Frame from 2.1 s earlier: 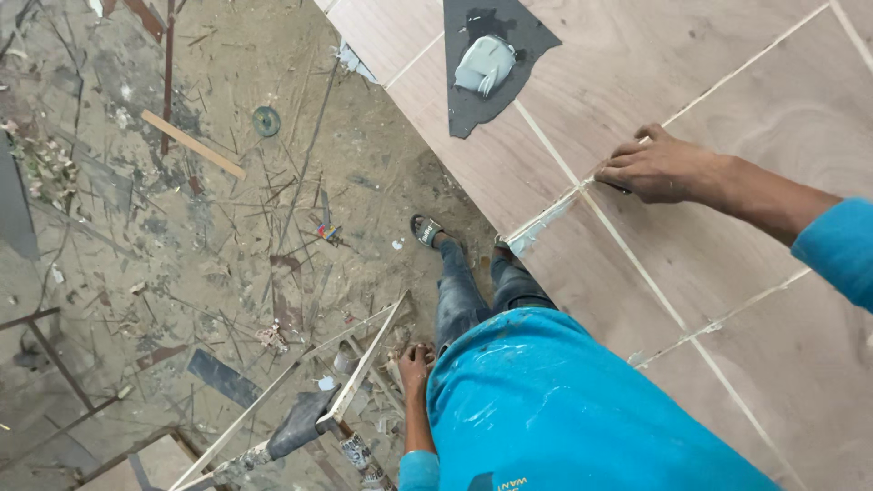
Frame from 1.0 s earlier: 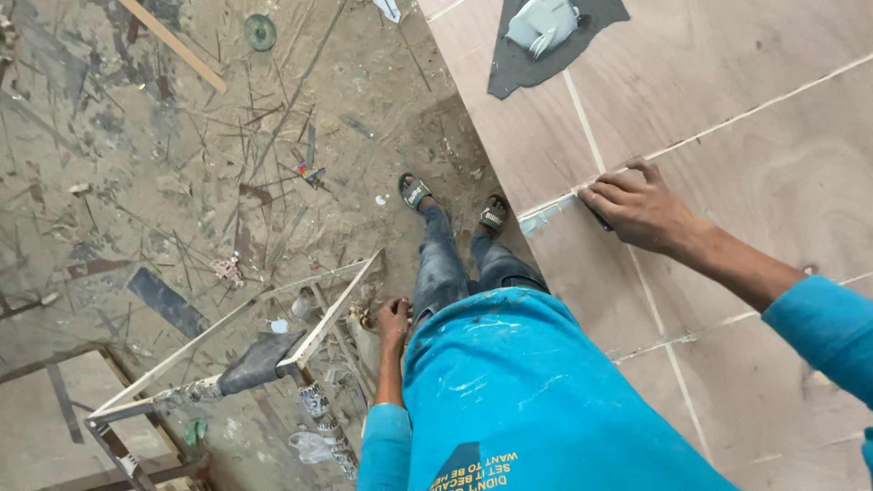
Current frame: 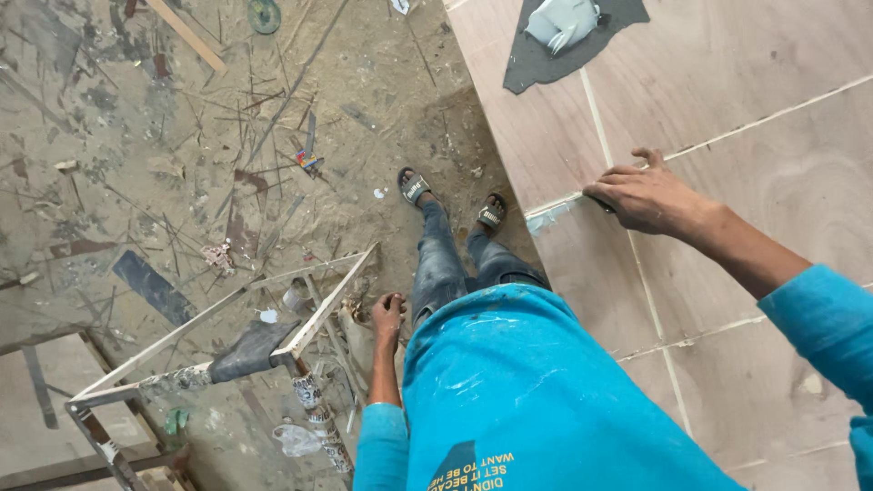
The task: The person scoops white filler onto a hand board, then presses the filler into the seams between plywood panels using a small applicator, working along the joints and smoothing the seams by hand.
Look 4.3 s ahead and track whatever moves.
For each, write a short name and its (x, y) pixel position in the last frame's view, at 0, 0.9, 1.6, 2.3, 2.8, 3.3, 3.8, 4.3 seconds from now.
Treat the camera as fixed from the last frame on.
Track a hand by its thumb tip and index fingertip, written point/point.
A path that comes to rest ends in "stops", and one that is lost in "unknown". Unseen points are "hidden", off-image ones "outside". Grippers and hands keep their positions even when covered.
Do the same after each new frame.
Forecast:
small flat filler scraper: (600, 203) (596, 210) (624, 193) (605, 208) (626, 198) (600, 207) (624, 188) (586, 235)
right hand: (605, 203)/(579, 190) (603, 208)/(578, 196) (622, 191)/(596, 173) (613, 205)/(590, 192) (631, 196)/(604, 180) (609, 211)/(587, 191) (639, 195)/(606, 179) (597, 246)/(576, 219)

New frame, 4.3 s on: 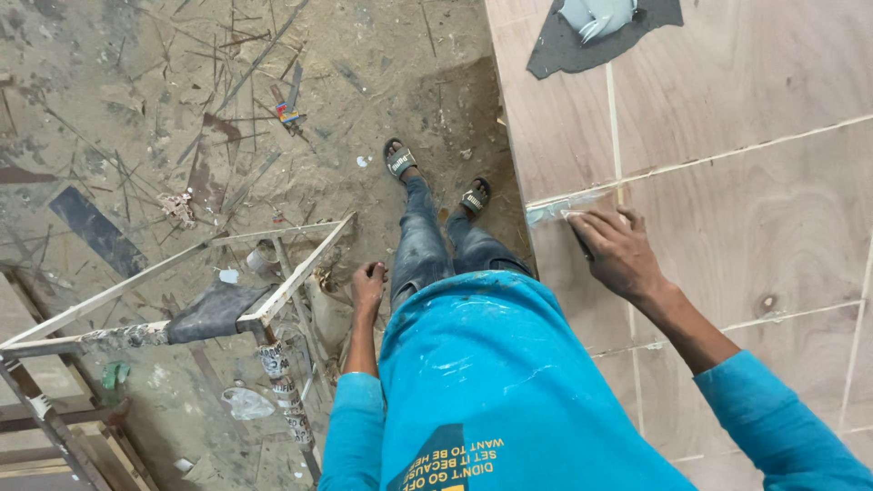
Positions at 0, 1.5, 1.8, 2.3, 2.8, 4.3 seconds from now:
small flat filler scraper: (580, 233) (540, 234) (535, 243) (542, 244) (602, 220) (554, 44)
left hand: (385, 252)/(388, 252) (399, 205)/(399, 207) (409, 217)/(410, 219) (399, 228)/(397, 228) (513, 114)/(499, 96) (507, 26)/outside
right hand: (589, 245)/(572, 216) (539, 252)/(535, 228) (540, 252)/(531, 231) (549, 258)/(539, 238) (593, 240)/(594, 204) (540, 58)/(560, 36)

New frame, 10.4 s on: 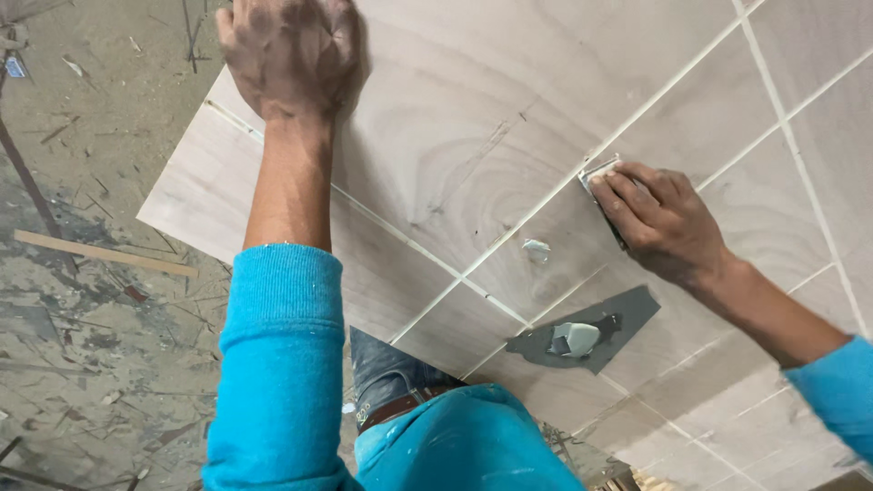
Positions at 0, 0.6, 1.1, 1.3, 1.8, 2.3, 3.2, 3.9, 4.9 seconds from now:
small flat filler scraper: (603, 188) (607, 205) (560, 214) (600, 195) (594, 172) (600, 197) (621, 191) (509, 244) (514, 359)
right hand: (610, 212)/(596, 189) (635, 197)/(602, 179) (598, 235)/(561, 195) (626, 208)/(591, 182) (616, 189)/(589, 175) (633, 203)/(593, 179) (650, 210)/(606, 181) (528, 264)/(513, 227) (513, 386)/(513, 340)

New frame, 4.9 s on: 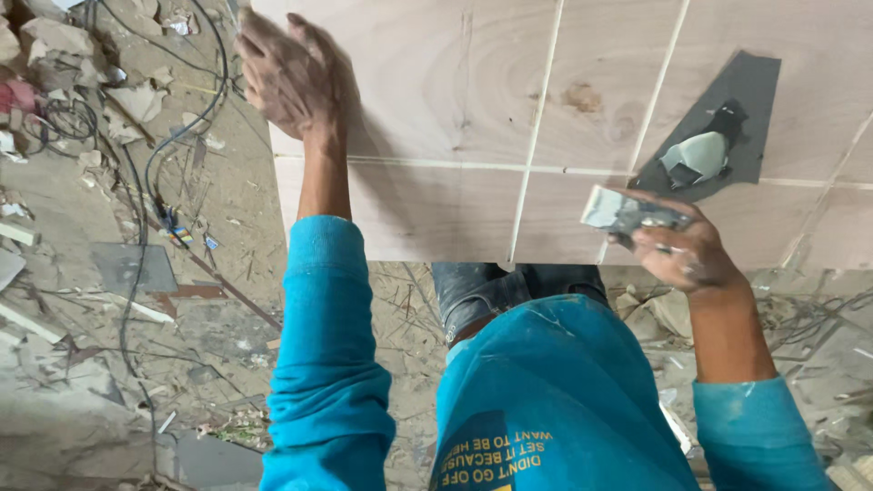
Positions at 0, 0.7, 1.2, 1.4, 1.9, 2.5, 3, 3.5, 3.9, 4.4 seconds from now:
dark gray hand board with filler: (712, 139) (712, 139) (712, 139) (698, 138) (531, 48) outside outside outside outside outside
small flat filler scraper: (630, 214) (813, 251) (804, 170) (789, 167) (657, 146) (413, 166) (266, 3) outside outside outside
left hand: (301, 21)/(248, 8) (566, 212)/(572, 170) (593, 175)/(589, 152) (585, 158)/(581, 148) (439, 122)/(441, 111) (214, 31)/(230, 36) outside outside outside outside
right hand: (643, 237)/(619, 198) (822, 282)/(809, 258) (818, 204)/(796, 177) (815, 197)/(779, 171) (677, 169)/(637, 137) (411, 202)/(413, 167) (238, 38)/outside outside outside outside

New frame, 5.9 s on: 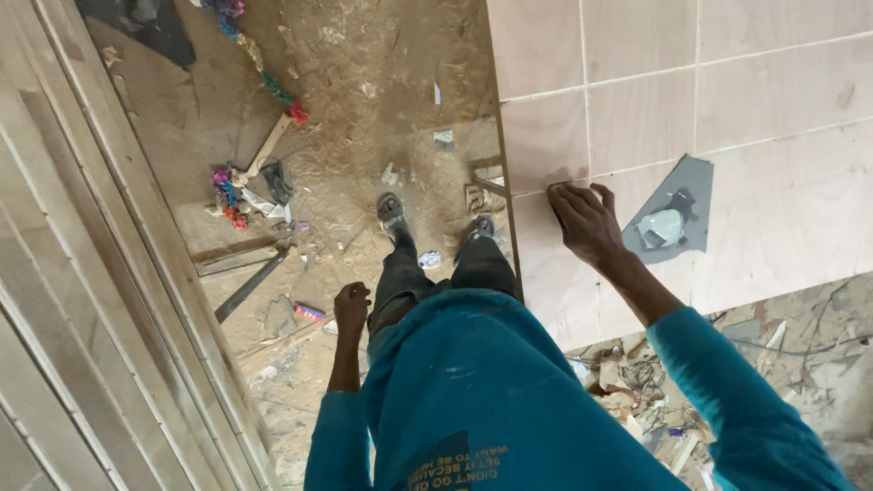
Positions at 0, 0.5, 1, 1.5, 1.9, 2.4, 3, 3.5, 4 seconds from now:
small flat filler scraper: (558, 196) (549, 193) (569, 195) (578, 186) (575, 186) (566, 194) (567, 192) (563, 192) (545, 196)
right hand: (563, 205)/(550, 191) (568, 196)/(547, 185) (581, 201)/(561, 189) (590, 200)/(567, 184) (591, 195)/(567, 180) (580, 207)/(563, 188) (578, 207)/(560, 188) (580, 203)/(557, 184) (559, 206)/(540, 191)

